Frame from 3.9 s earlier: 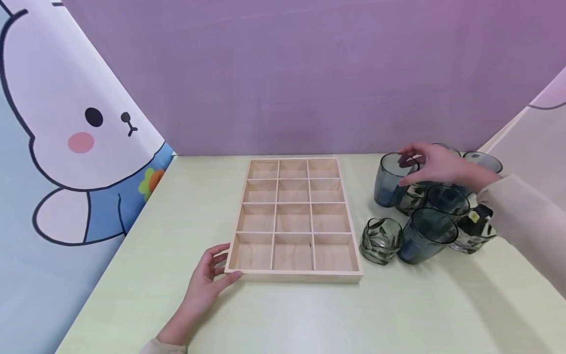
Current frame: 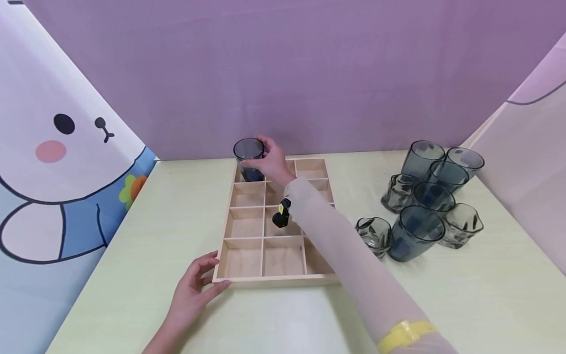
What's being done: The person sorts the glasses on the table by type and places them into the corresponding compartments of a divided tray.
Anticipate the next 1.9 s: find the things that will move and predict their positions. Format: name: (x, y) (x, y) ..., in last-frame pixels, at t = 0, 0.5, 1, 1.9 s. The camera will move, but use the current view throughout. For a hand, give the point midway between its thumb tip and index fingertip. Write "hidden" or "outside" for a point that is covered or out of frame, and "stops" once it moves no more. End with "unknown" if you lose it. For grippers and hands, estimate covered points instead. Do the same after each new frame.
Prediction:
right hand: (248, 147) (247, 153) (246, 152) (264, 128)

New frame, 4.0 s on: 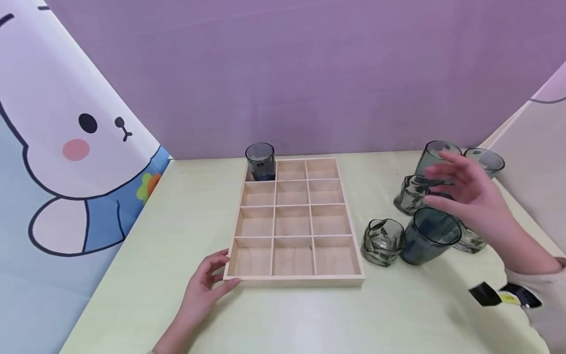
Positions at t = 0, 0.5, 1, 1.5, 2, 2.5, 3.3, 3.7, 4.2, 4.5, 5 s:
tall blue-gray glass: (430, 236) (430, 236) (430, 236) (429, 236) (429, 237) (437, 236) (446, 217) (437, 203) (407, 183) (386, 175) (351, 165)
right hand: (431, 179) (457, 212) (446, 225) (436, 228) (435, 229) (442, 227) (453, 209) (442, 192) (412, 171) (391, 159) (354, 146)

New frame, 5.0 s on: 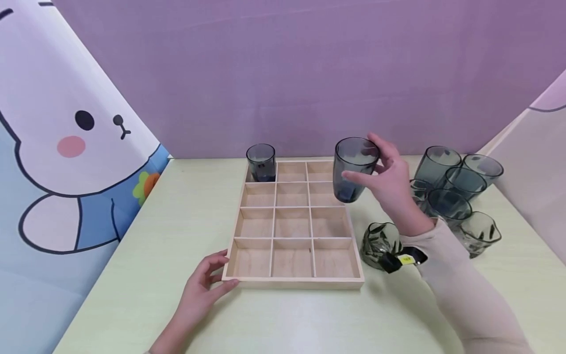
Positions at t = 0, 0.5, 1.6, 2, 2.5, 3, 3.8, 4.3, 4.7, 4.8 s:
tall blue-gray glass: (354, 169) (330, 160) (296, 151) (294, 158) (294, 164) stops
right hand: (356, 150) (331, 143) (295, 136) (293, 145) (292, 153) (292, 153) (298, 146) (317, 142) (343, 147) (350, 149)

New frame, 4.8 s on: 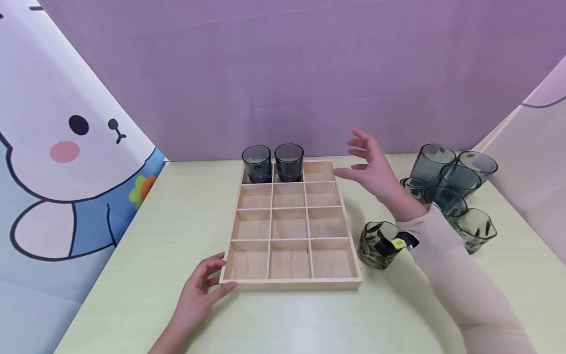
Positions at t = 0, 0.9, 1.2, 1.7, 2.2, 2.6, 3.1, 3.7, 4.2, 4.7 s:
tall blue-gray glass: (438, 213) (438, 213) (438, 213) (438, 213) (436, 214) (435, 213) (436, 213) (423, 199) (401, 187) (375, 176)
right hand: (344, 149) (423, 176) (448, 182) (454, 193) (440, 197) (438, 198) (438, 196) (421, 181) (397, 170) (371, 159)

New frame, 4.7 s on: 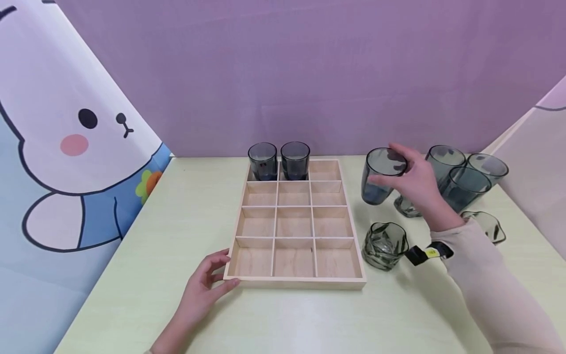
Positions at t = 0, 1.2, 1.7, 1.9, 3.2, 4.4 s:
tall blue-gray glass: (382, 176) (343, 156) (333, 154) (332, 153) (328, 162) (329, 161)
right hand: (379, 159) (340, 138) (329, 136) (328, 138) (324, 151) (357, 150)

